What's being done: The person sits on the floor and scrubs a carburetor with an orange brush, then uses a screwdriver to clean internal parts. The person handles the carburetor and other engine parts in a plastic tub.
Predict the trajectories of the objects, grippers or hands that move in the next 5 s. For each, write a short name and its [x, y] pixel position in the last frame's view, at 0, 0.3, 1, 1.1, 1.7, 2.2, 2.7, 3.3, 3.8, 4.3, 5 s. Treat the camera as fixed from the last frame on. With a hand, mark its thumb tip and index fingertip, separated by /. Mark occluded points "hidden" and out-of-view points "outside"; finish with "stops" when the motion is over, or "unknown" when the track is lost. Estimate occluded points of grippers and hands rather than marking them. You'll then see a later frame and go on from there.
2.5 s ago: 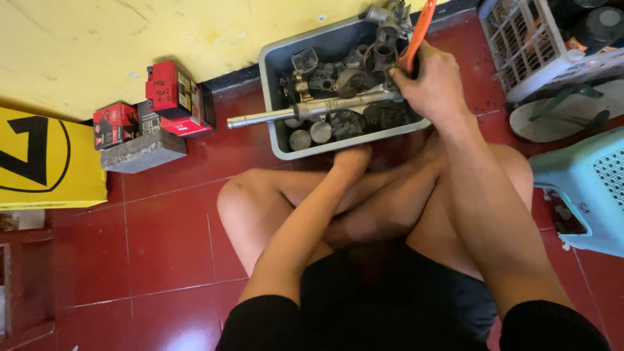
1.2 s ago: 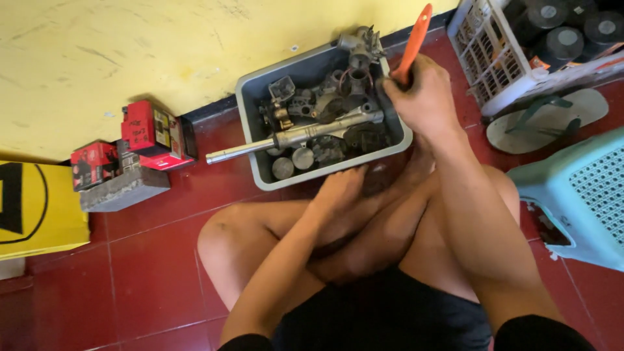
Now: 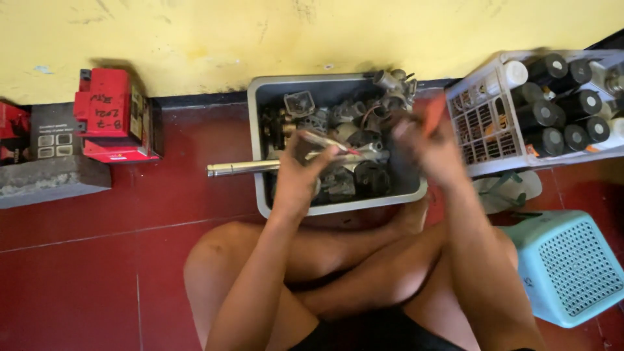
orange-handled brush: [431, 121] [417, 112] [419, 102] [418, 101] [496, 113] [412, 92] [404, 101] [436, 131] [406, 175] [406, 180] [406, 184]
small screwdriver with clear and red handle: [331, 144] hidden hidden hidden [474, 82] hidden hidden [406, 153] [382, 178] [374, 179] [373, 179]
grey metal carburetor body: [395, 86] [395, 86] [395, 86] [395, 86] [395, 86] [385, 85] [388, 84] [307, 137] [324, 147] [333, 150] [334, 149]
left hand: [337, 150]/[316, 131] [349, 153]/[343, 143] [355, 154]/[347, 145] [355, 155]/[347, 145] [355, 152]/[347, 144] [357, 156]/[351, 147] [354, 145]/[347, 142] [286, 132]/[317, 123] [300, 127]/[323, 133] [320, 140]/[328, 139] [330, 137]/[332, 128]
right hand: [397, 124]/[394, 117] [393, 119]/[396, 113] [402, 99]/[402, 113] [403, 100]/[402, 113] [474, 87]/[484, 78] [400, 93]/[409, 92] [394, 95]/[400, 94] [405, 146]/[388, 126] [376, 186]/[374, 168] [373, 187]/[367, 169] [373, 185]/[366, 168]

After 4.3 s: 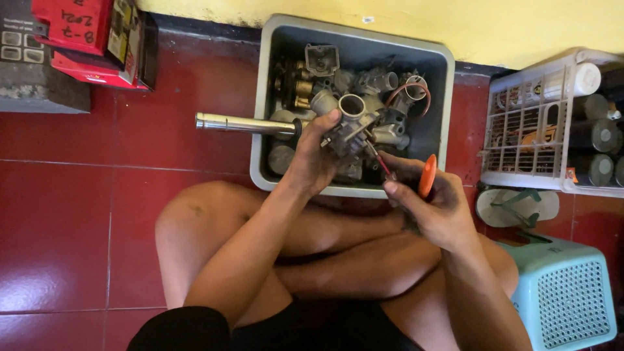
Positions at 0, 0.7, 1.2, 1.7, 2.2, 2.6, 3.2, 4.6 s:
orange-handled brush: [426, 184] [423, 189] [425, 182] [397, 200] [409, 193] [436, 172] [411, 158] [372, 136]
small screwdriver with clear and red handle: [388, 174] [387, 173] [389, 175] [384, 170] [386, 170] [403, 156] [520, 140] [384, 164]
grey metal carburetor body: [348, 125] [350, 126] [350, 127] [350, 125] [351, 126] [342, 120] [362, 137] [343, 119]
left hand: [336, 112]/[346, 111] [350, 113]/[354, 99] [355, 121]/[357, 106] [354, 122]/[354, 110] [359, 125]/[353, 110] [330, 95]/[346, 105] [337, 120]/[367, 126] [345, 108]/[342, 89]
right hand: [385, 183]/[383, 160] [386, 180]/[383, 159] [394, 180]/[385, 180] [382, 177]/[383, 170] [385, 180]/[387, 166] [401, 162]/[397, 154] [527, 143]/[519, 129] [382, 168]/[376, 157]

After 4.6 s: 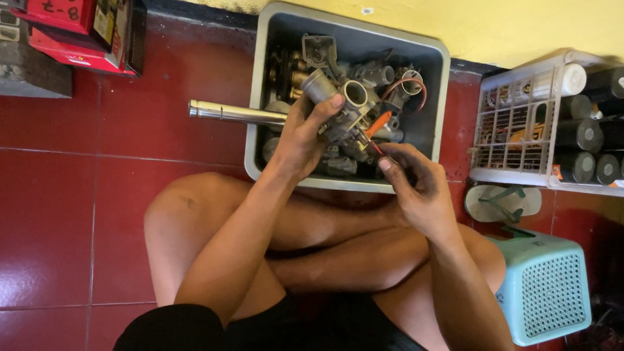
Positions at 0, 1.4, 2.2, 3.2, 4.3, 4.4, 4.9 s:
grey metal carburetor body: [342, 109] [346, 113] [347, 112] [352, 120] stops
left hand: [345, 97]/[340, 79] [352, 107]/[347, 100] [354, 107]/[344, 104] [370, 114]/[353, 110] [367, 110]/[357, 105] [368, 111]/[360, 104] [367, 113]/[356, 111]
right hand: [380, 159]/[374, 149] [379, 156]/[378, 145] [388, 157]/[387, 156] [377, 157]/[380, 157] [382, 156]/[379, 153] stops

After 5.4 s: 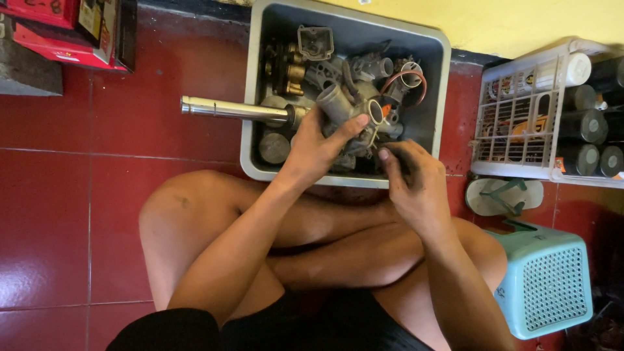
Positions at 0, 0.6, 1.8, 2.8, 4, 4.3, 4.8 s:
grey metal carburetor body: [356, 121] [357, 122] [360, 125] [362, 129] [355, 123] [337, 113] [362, 135]
left hand: [371, 113]/[354, 110] [372, 117]/[355, 116] [376, 126]/[356, 118] [380, 132]/[364, 118] [374, 119]/[354, 114] [317, 71]/[339, 95] [377, 156]/[369, 119]
right hand: [381, 149]/[377, 153] [380, 152]/[375, 154] [372, 160]/[381, 155] [373, 162]/[383, 160] [371, 153]/[378, 149] [425, 141]/[420, 145] [416, 143]/[426, 143]

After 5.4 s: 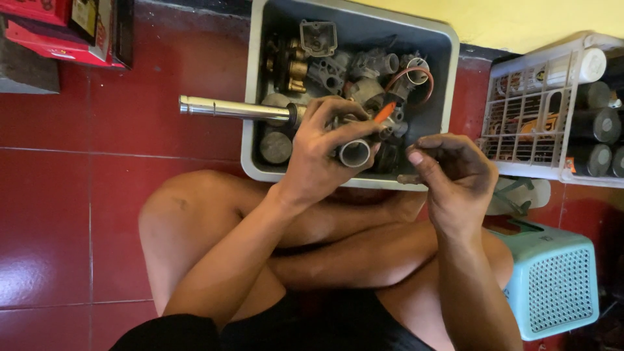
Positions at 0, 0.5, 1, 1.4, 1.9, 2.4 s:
grey metal carburetor body: [355, 141] [360, 149] [367, 147] [367, 149] [370, 129] [401, 129]
left hand: [375, 142]/[379, 124] [381, 145]/[386, 135] [387, 150]/[388, 134] [389, 153]/[391, 138] [333, 91]/[367, 79] [348, 108]/[371, 94]
right hand: [410, 153]/[423, 146] [396, 155]/[407, 154] [382, 168]/[390, 163] [421, 133]/[418, 114] [381, 140]/[397, 133] [413, 143]/[433, 138]

